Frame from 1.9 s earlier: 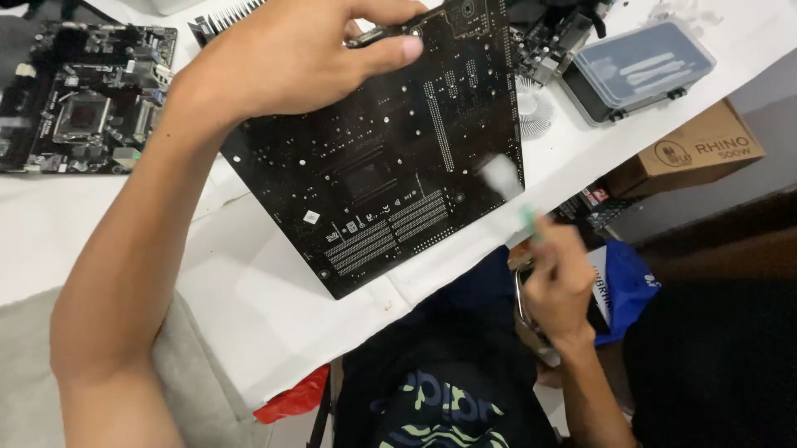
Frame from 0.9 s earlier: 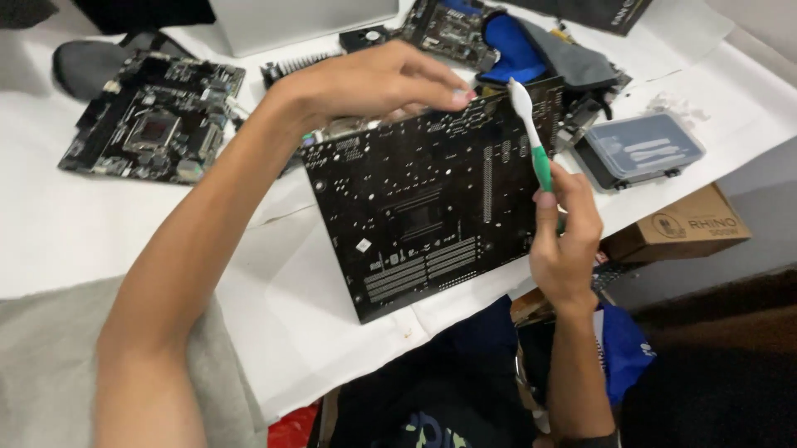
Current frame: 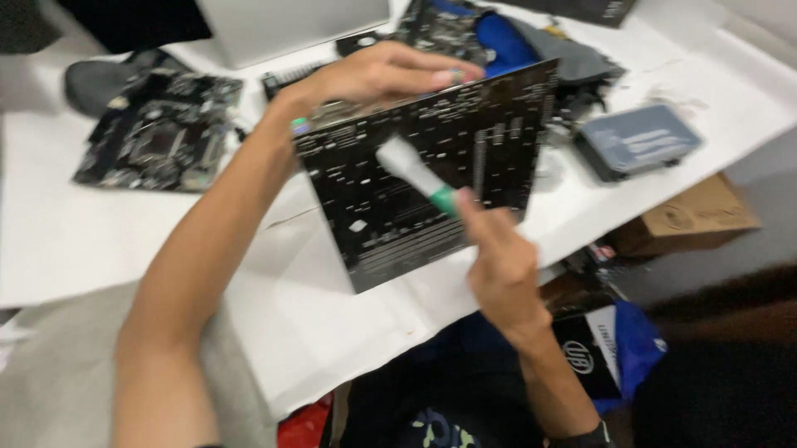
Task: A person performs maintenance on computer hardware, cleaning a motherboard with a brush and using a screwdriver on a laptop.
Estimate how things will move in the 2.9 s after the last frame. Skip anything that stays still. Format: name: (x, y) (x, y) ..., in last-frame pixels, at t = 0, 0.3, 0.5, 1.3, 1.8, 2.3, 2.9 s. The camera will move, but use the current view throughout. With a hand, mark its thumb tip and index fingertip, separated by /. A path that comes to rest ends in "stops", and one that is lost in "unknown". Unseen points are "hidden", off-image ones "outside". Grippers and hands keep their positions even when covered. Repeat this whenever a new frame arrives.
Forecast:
black and grey patterned motherboard: (426, 174) (436, 175) (440, 176) (451, 200) (505, 200) (426, 257) (418, 235)
green and white toothbrush: (438, 194) (399, 186) (406, 183) (616, 200) (628, 213) (575, 227) (530, 214)
left hand: (447, 86)/(481, 78) (456, 87)/(489, 84) (459, 87)/(492, 87) (492, 175)/(520, 102) (456, 303)/(514, 223) (452, 332)/(491, 296) (454, 308)/(456, 277)
right hand: (491, 220)/(479, 191) (459, 214)/(425, 186) (467, 210)/(437, 181) (605, 232)/(589, 229) (614, 242)/(600, 238) (579, 249)/(569, 243) (544, 244)/(531, 237)

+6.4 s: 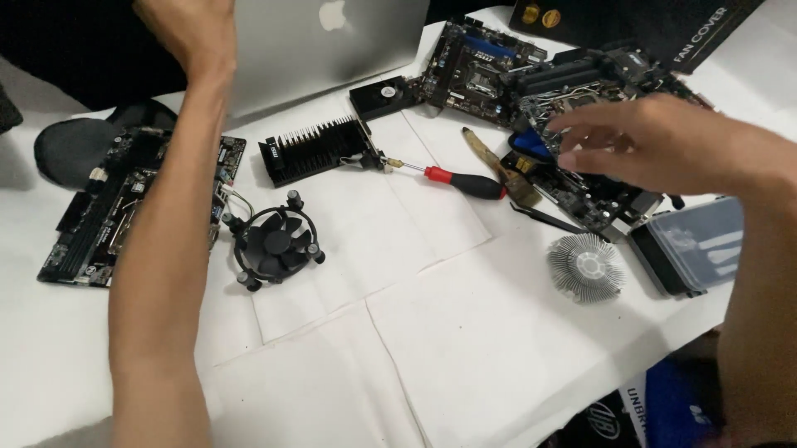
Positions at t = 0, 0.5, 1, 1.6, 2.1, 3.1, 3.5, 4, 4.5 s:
black and grey patterned motherboard: (598, 106) (600, 126) (600, 126) (600, 126) (600, 126) hidden hidden hidden hidden
silver laptop: hidden hidden (454, 222) (498, 356) (463, 347) (432, 339) (428, 338) (423, 367) (424, 349)
right hand: (568, 166)/(553, 126) (594, 168)/(621, 78) (667, 287)/(718, 292) (679, 342)/(682, 340) (620, 372)/(624, 378) (599, 422)/(569, 411) (612, 415)/(599, 407) (615, 432)/(618, 420) (670, 400)/(641, 373)

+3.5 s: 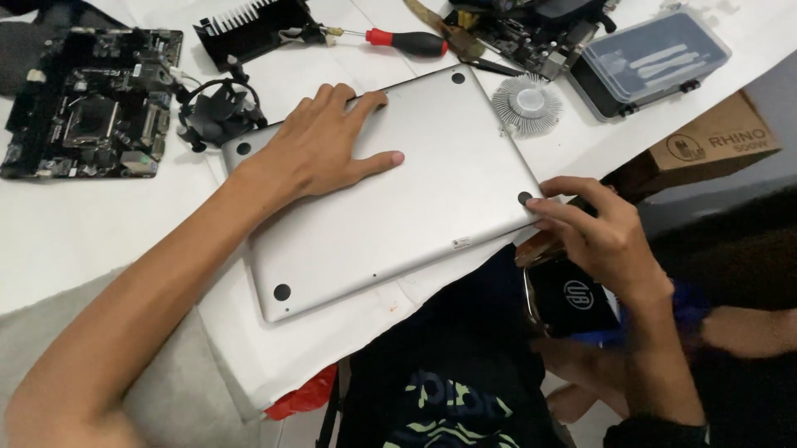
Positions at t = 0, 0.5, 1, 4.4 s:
silver laptop: (384, 193) (381, 218) (383, 208) (441, 200)
left hand: (400, 161)/(383, 107) (406, 165)/(385, 119) (402, 167)/(383, 120) (596, 133)/(582, 53)
right hand: (547, 221)/(530, 206) (545, 225)/(545, 209) (603, 211)/(576, 192) unknown

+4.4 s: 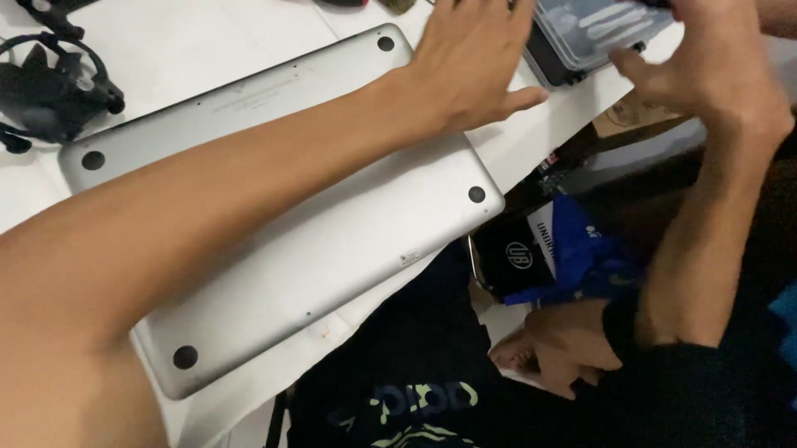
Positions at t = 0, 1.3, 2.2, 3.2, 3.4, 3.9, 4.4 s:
black tool case with clear lid: (598, 31) outside (618, 8) (602, 28) (602, 29) (606, 34) (606, 42)
thin black pry tool: hidden (716, 22) outside outside (632, 1) stops
left hand: (546, 97)/outside outside (588, 34)/(585, 9) (585, 41)/outside (582, 44)/outside (584, 45)/outside (601, 30)/(599, 4)

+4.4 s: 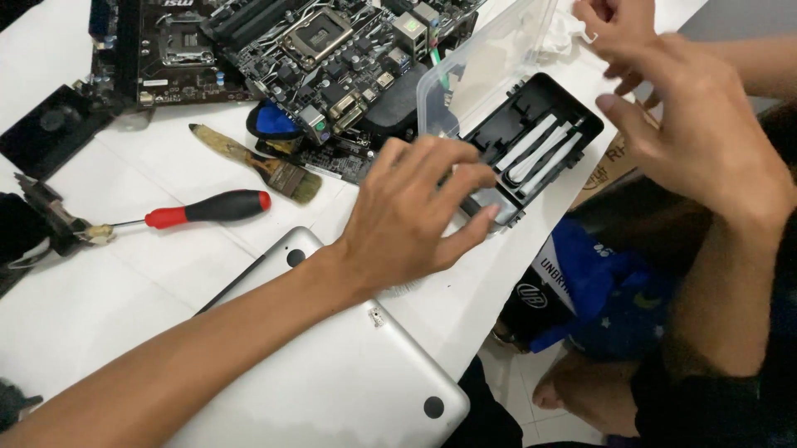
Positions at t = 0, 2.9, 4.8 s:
black and grey patterned motherboard: (336, 52) outside outside
grey and blue fabric pouch: (274, 122) (357, 68) (341, 79)
left hand: (500, 205)/(488, 180) (323, 152)/(317, 79) outside
right hand: (605, 104)/(601, 66) outside/(592, 13) (575, 11)/(587, 35)

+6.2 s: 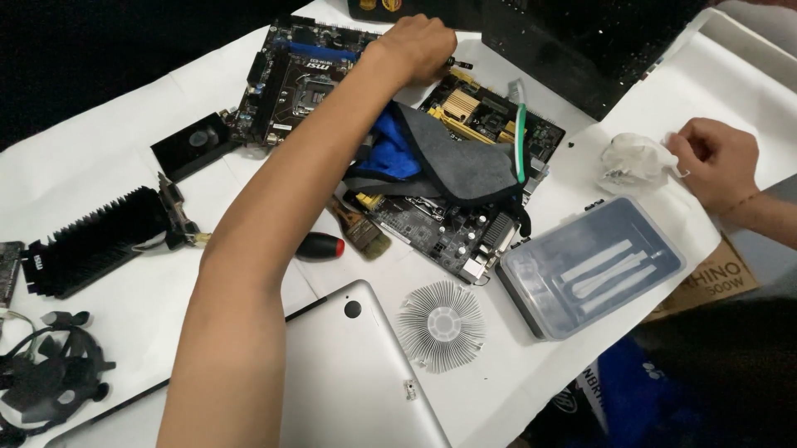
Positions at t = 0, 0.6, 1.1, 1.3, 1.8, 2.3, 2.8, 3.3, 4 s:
black and grey patterned motherboard: (585, 47) (580, 46) (486, 93) (496, 112) (457, 149) stops
black precision screwdriver: (456, 62) (444, 54) (397, 53) (364, 52) (163, 49) (138, 162) (147, 197) (137, 248) (121, 332)
small silver screwdriver bit: hidden hidden hidden hidden hidden (204, 200) (187, 248) (217, 313) (113, 376)
left hand: (442, 70)/(443, 49) (420, 56)/(415, 62) unknown
right hand: (673, 134)/(681, 160) (671, 133)/(681, 159) (566, 166)/(539, 120) (569, 185)/(534, 160) (395, 184)/(357, 92) (225, 219)/(228, 169) (191, 222)/(204, 205) (223, 296)/(230, 296) (198, 314)/(198, 295)

